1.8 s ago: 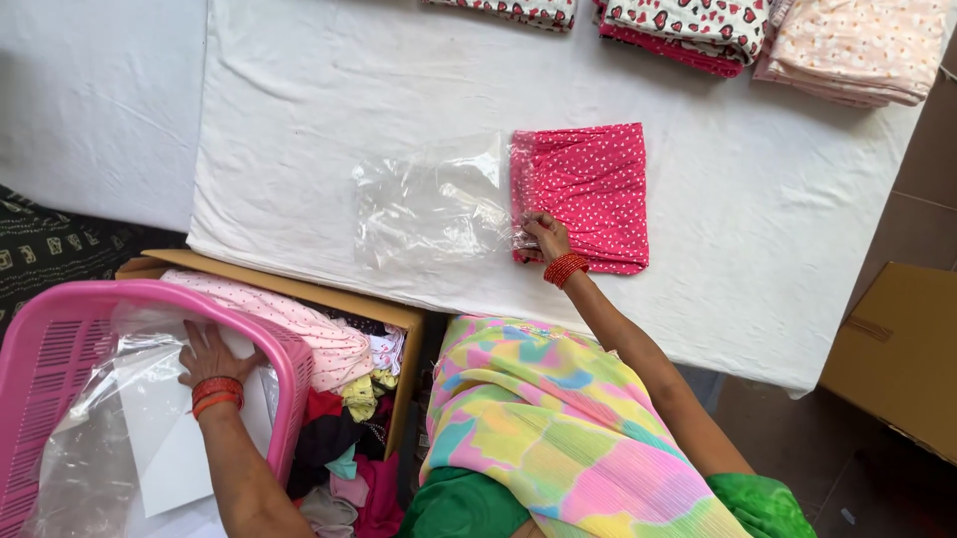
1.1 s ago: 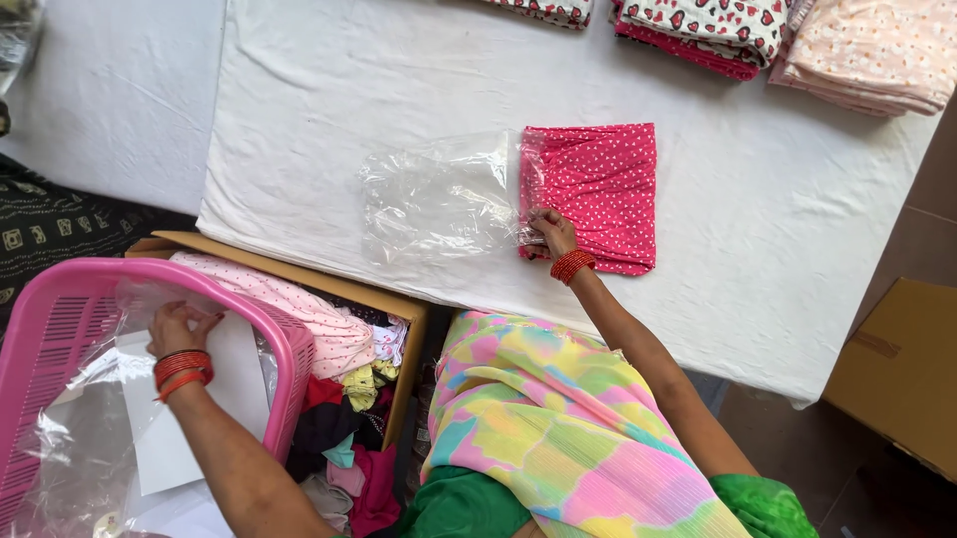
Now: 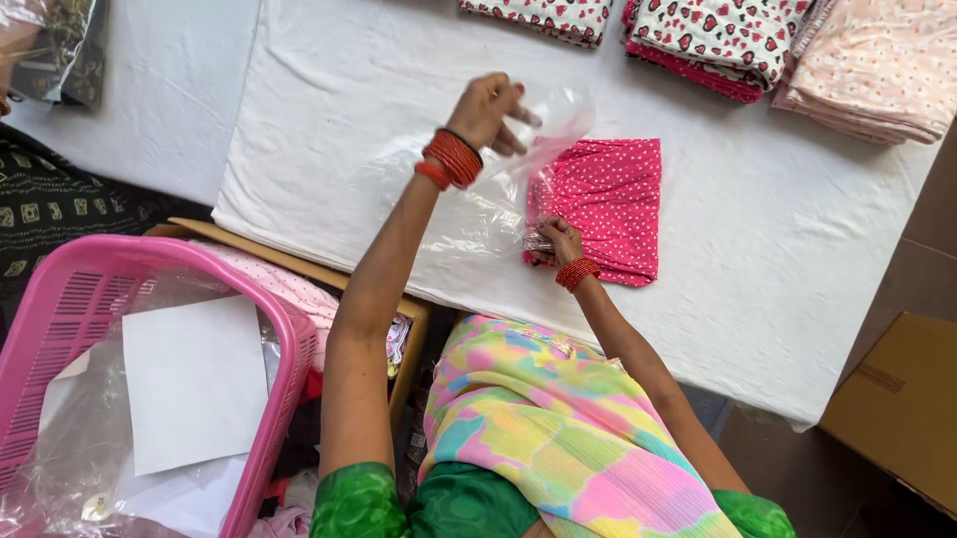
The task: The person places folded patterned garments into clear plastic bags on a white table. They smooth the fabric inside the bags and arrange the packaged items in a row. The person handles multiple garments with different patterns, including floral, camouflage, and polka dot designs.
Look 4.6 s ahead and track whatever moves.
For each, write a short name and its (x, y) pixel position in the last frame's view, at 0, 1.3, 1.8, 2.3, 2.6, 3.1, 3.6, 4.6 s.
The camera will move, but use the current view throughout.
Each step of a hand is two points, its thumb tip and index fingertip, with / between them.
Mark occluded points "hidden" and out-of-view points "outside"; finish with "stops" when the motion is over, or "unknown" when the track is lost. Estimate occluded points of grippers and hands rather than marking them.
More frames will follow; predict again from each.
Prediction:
large translucent plastic bag: (516, 134) (96, 216) (91, 291) (113, 292) (116, 301) (96, 293) (163, 337) (128, 373)
white paper sheet: (196, 384) (196, 384) (196, 384) (198, 386) (202, 403) (157, 426) (148, 434) (227, 359)
left hand: (518, 84)/(512, 102) (63, 256)/(67, 241) (157, 279)/(167, 280) (222, 306)/(215, 289) (224, 316)/(212, 303) (138, 345)/(122, 345) (248, 346)/(231, 352) (202, 280)/(190, 293)

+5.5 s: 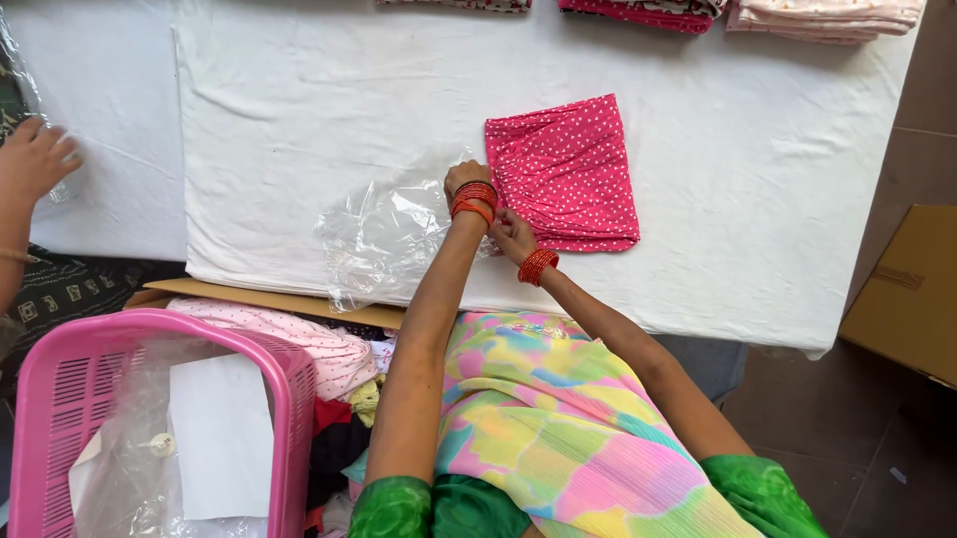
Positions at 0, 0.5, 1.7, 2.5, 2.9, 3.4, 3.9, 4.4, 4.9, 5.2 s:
pink polka dot garment: (564, 175) (564, 175) (550, 172) (552, 172) (556, 168) (576, 211) (579, 182) (563, 194) (562, 169) (563, 164)
clear plastic garment bag: (401, 232) (368, 195) (401, 230) (416, 240) (436, 256) (380, 202) (425, 207) (417, 241) (449, 225) (454, 224)
left hand: (480, 182)/(473, 188) (463, 196)/(460, 197) (494, 197)/(481, 223) (519, 220)/(495, 233) (526, 222)/(511, 234) (483, 203)/(471, 214) (514, 183)/(504, 196) (515, 234)/(497, 244) (556, 216)/(546, 223) (546, 210)/(540, 215)
right hand: (492, 228)/(492, 211) (594, 238)/(629, 230) (602, 209)/(617, 203) (588, 211)/(600, 203) (548, 211)/(548, 207) (600, 248)/(602, 234) (613, 181)/(608, 177) (594, 224)/(614, 198) (562, 218)/(568, 196) (544, 228)/(566, 191)

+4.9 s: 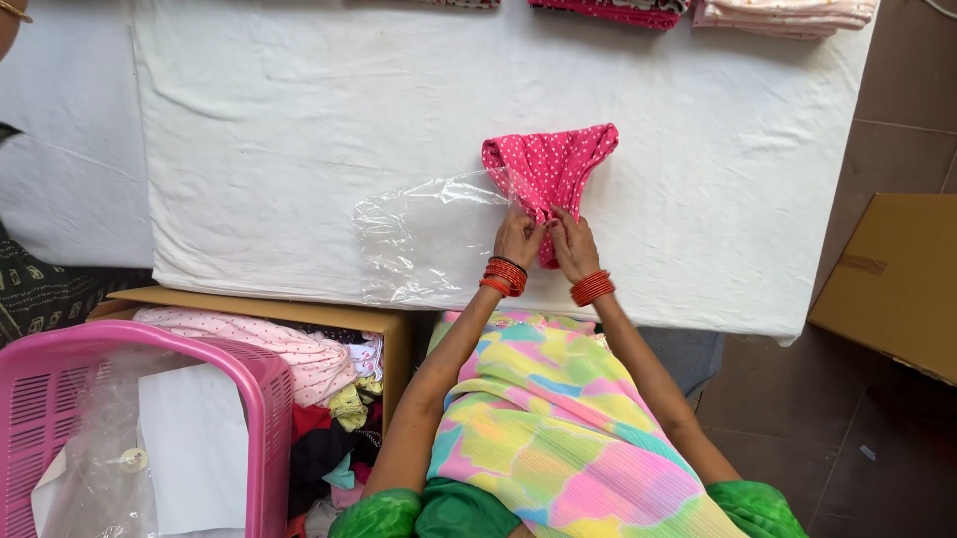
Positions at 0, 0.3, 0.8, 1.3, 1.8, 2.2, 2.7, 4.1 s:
pink polka dot garment: (549, 179) (551, 174) (559, 162) (504, 243) (521, 237) (526, 221) (511, 188) (506, 205)
clear plastic garment bag: (435, 236) (441, 235) (360, 225) (349, 165) (388, 147) (402, 152) (489, 163) (496, 199)
left hand: (544, 227)/(534, 233) (533, 220)/(528, 224) (443, 216)/(448, 199) (453, 219)/(458, 167) (461, 228)/(490, 168) (495, 222)/(505, 160) (562, 265)/(601, 215) (579, 250)/(584, 238)
right hand: (550, 229)/(555, 206) (532, 240)/(553, 202) (574, 221)/(605, 160) (574, 261)/(545, 235) (574, 243)/(546, 219) (560, 249)/(543, 223) (530, 250)/(545, 208) (503, 197)/(488, 170)

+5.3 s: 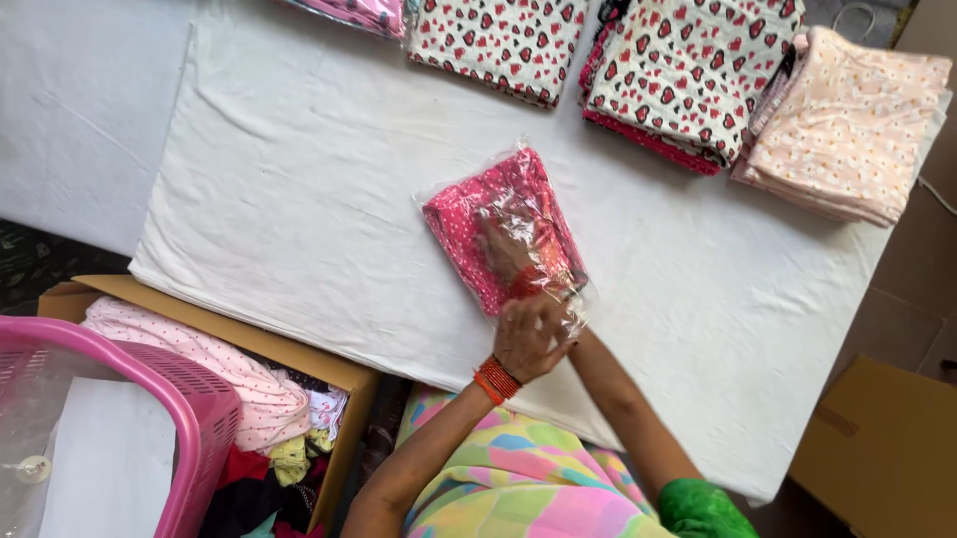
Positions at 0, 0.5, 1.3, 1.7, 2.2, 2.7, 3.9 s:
pink polka dot garment: (502, 235) (500, 223) (541, 238) (541, 238) (541, 238) (535, 254) (542, 262)
clear plastic garment bag: (504, 239) (505, 231) (548, 244) (552, 248) (550, 251) (540, 255) (554, 270)
left hand: (576, 339)/(570, 303) (516, 333)/(495, 287) (535, 369)/(555, 328) (519, 369)/(538, 345) (515, 359)/(522, 351) (488, 306)/(490, 312) (545, 260)/(541, 274)
right hand: (478, 243)/(482, 221) (520, 256)/(519, 221) (625, 372)/(612, 348) (651, 313)/(621, 305) (638, 326)/(634, 322) (622, 299)/(619, 302) (648, 253)/(631, 243)

